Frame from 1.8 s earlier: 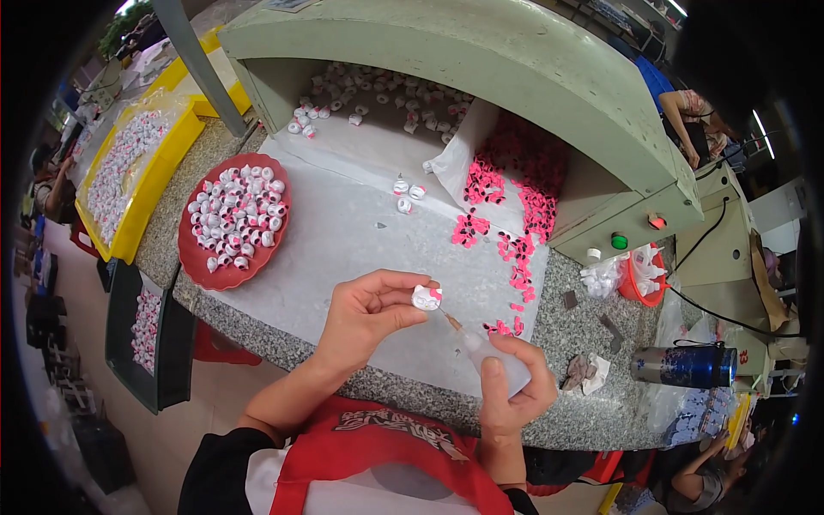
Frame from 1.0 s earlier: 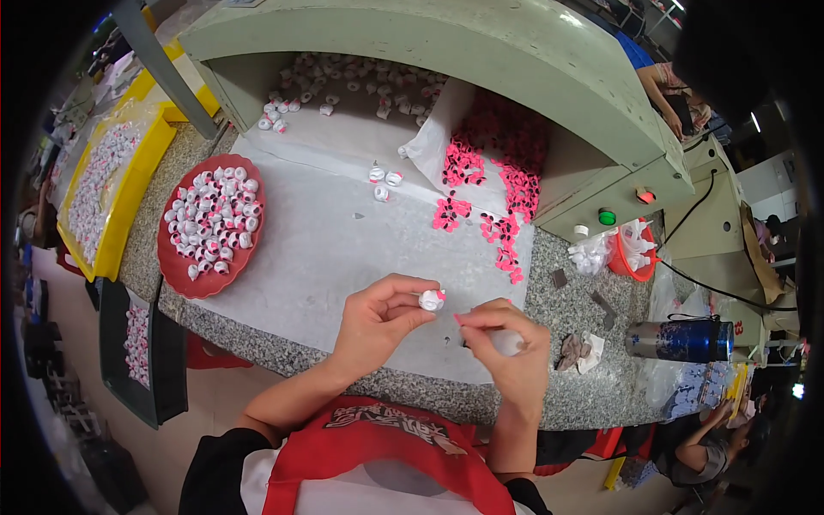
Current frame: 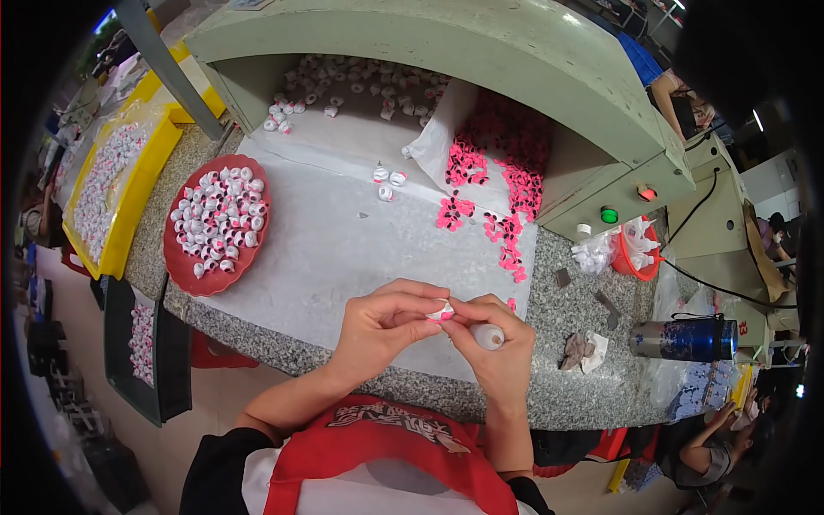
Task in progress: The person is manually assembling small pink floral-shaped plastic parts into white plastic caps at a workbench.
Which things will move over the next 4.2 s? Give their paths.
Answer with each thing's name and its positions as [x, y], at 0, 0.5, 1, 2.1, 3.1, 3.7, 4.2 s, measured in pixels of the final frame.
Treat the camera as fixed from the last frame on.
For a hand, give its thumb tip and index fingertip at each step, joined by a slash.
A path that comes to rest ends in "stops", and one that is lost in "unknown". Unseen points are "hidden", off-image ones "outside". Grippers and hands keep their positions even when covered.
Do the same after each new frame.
translucent glue squeeze bottle: [488, 336] [489, 341] [477, 331] [475, 342] [494, 327] [442, 304] [454, 321]
white plastic cap: [440, 312] [440, 315] [431, 308] [429, 309] [439, 311] [379, 282] hidden
small pink and black plastic part: [444, 317] [445, 319] [436, 311] [436, 315] [441, 310] [385, 284] hidden
left hand: [432, 324]/[443, 300] [433, 327]/[441, 304] [426, 319]/[434, 297] [421, 319]/[428, 295] [426, 326]/[431, 289] [369, 287]/[368, 271] [397, 197]/[391, 181]
right hand: [447, 327]/[454, 302] [447, 330]/[453, 310] [438, 319]/[444, 305] [432, 328]/[442, 307] [450, 321]/[455, 303] [405, 297]/[409, 300] [413, 315]/[421, 310]

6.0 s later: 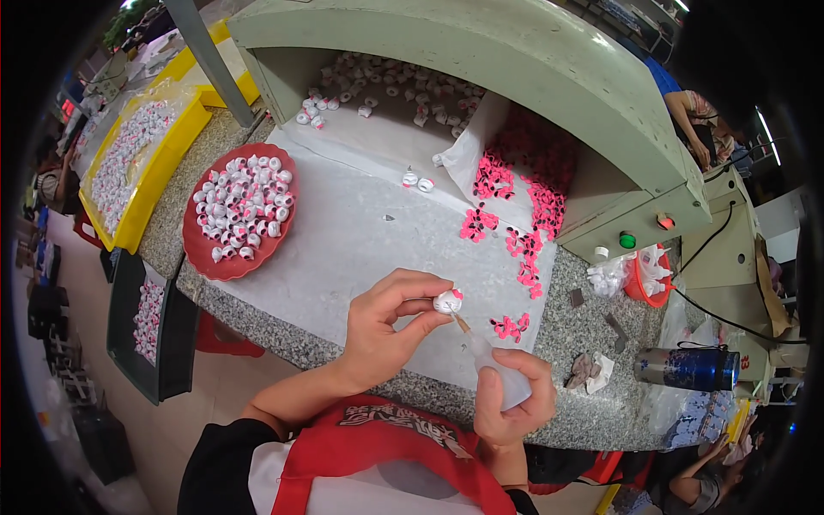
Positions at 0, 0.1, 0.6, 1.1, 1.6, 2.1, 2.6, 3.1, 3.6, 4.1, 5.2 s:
translucent glue squeeze bottle: [500, 373] [497, 378] [507, 382] [510, 380] [574, 338] [537, 317] [516, 348] [510, 355] [507, 355] [502, 345] [497, 334]
white plastic cap: [448, 301] [447, 303] [446, 301] [443, 301] [445, 302] [462, 320] [463, 319] [466, 327] [463, 329] [456, 324] [446, 313]
small pink and black plastic part: hidden hidden hidden hidden hidden hidden [463, 332] [470, 331] [465, 333] [460, 326] [448, 319]
left hand: [441, 315]/[445, 285] [440, 316]/[445, 286] [437, 315]/[441, 282] [436, 319]/[439, 283] [439, 320]/[444, 288] [453, 336]/[462, 301] [451, 333]/[463, 308] [457, 337]/[471, 316] [452, 334]/[468, 319] [448, 332]/[462, 313] [437, 320]/[446, 298]
right hand: [485, 370]/[503, 354] [482, 372]/[497, 357] [487, 372]/[505, 358] [493, 370]/[509, 357] [559, 345]/[562, 331] [525, 319]/[533, 318] [472, 342]/[482, 333] [468, 344]/[477, 323] [466, 344]/[475, 324] [459, 334]/[468, 321] [452, 323]/[457, 312]

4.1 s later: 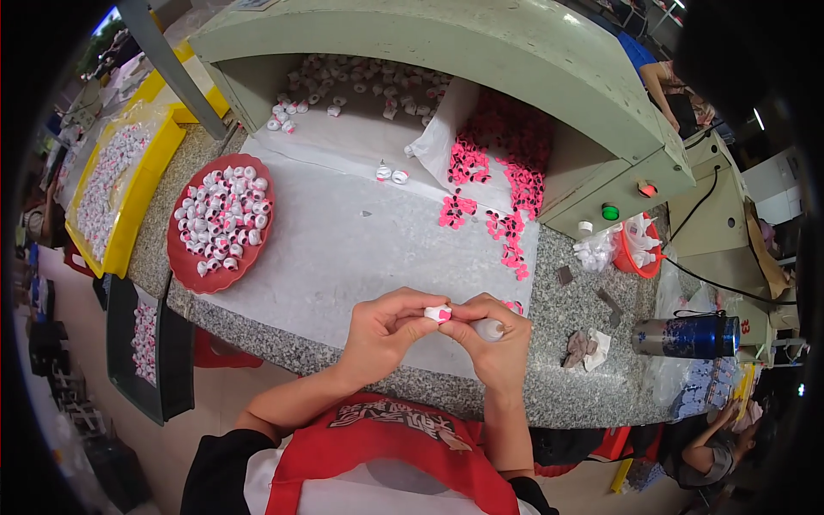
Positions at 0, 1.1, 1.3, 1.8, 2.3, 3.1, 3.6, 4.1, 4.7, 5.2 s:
translucent glue squeeze bottle: [489, 330] [482, 319] [462, 305] [489, 316] [498, 313] [487, 353] [494, 356] [498, 357] [554, 317] [533, 309]
white plastic cap: [438, 313] [429, 302] [333, 236] hidden hidden hidden hidden hidden hidden hidden
white plastic cap: [384, 173] [384, 173] [384, 173] [386, 173] [416, 257] [427, 286] [427, 285] [424, 285] [443, 294] [437, 299]
left hand: [432, 322]/[444, 301] [421, 311]/[428, 287] [333, 248]/[331, 232] [392, 178]/[395, 169] [406, 259]/[419, 242] [425, 301]/[428, 269] [422, 303]/[424, 268] [420, 301]/[421, 267] [434, 312]/[438, 278] [430, 317]/[437, 285]
right hand: [444, 323]/[452, 309] [436, 312]/[440, 301] [425, 298]/[432, 285] [449, 310]/[466, 285] [487, 318]/[503, 296] [474, 346]/[489, 331] [479, 346]/[494, 333] [485, 346]/[499, 334] [539, 311]/[544, 304] [514, 306]/[518, 300]

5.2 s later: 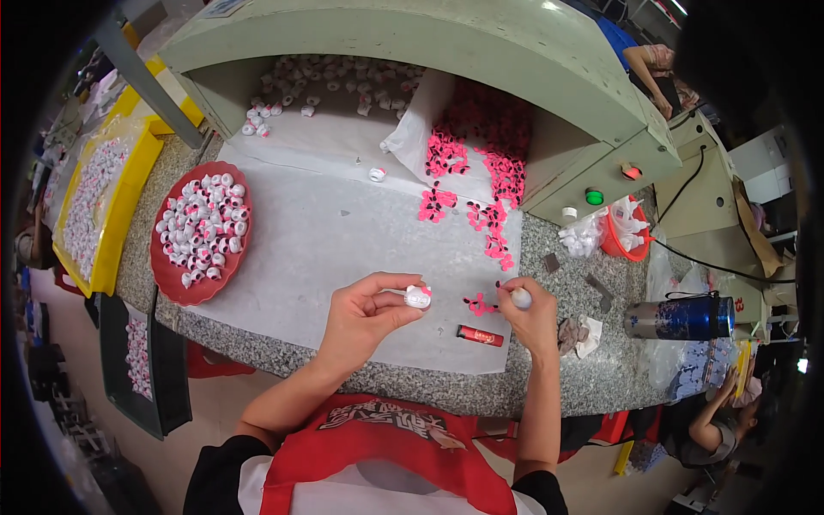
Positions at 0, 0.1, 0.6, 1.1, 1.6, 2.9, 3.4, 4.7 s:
translucent glue squeeze bottle: [521, 299] [525, 312] [474, 324] [477, 332] [474, 328] [449, 311] [440, 309] [467, 347]
white plastic cap: [418, 296] [418, 295] [421, 310] [426, 313] [423, 311] [392, 302] hidden hidden
white plastic cap: [377, 174] [377, 174] [377, 174] [377, 174] [377, 174] [377, 174] [377, 174] [399, 280]
small pink and black plastic part: [498, 285] [486, 300] [429, 313] [432, 316] [429, 315] [396, 308] hidden hidden
left hand: [414, 314]/[418, 281] [415, 313]/[420, 280] [412, 322]/[422, 292] [418, 322]/[428, 302] [417, 321]/[427, 300] [384, 309]/[382, 289] [359, 178]/[350, 162] [398, 297]/[398, 260]
right hand: [501, 297]/[505, 290] [493, 304]/[494, 300] [435, 320]/[444, 313] [435, 326]/[441, 305] [433, 323]/[438, 306] [401, 320]/[404, 302] [401, 307]/[409, 286] [452, 340]/[467, 322]

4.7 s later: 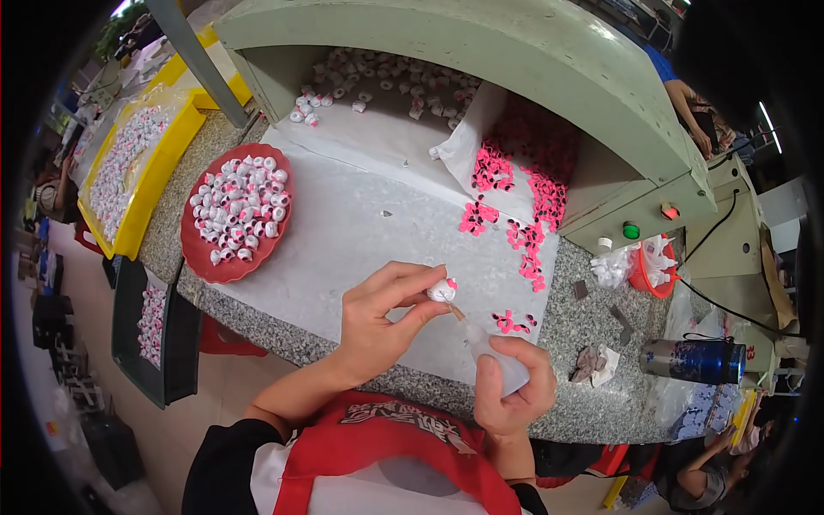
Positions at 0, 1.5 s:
translucent glue squeeze bottle: [498, 363] [572, 329]
right hand: [484, 355]/[503, 340] [559, 336]/[567, 317]

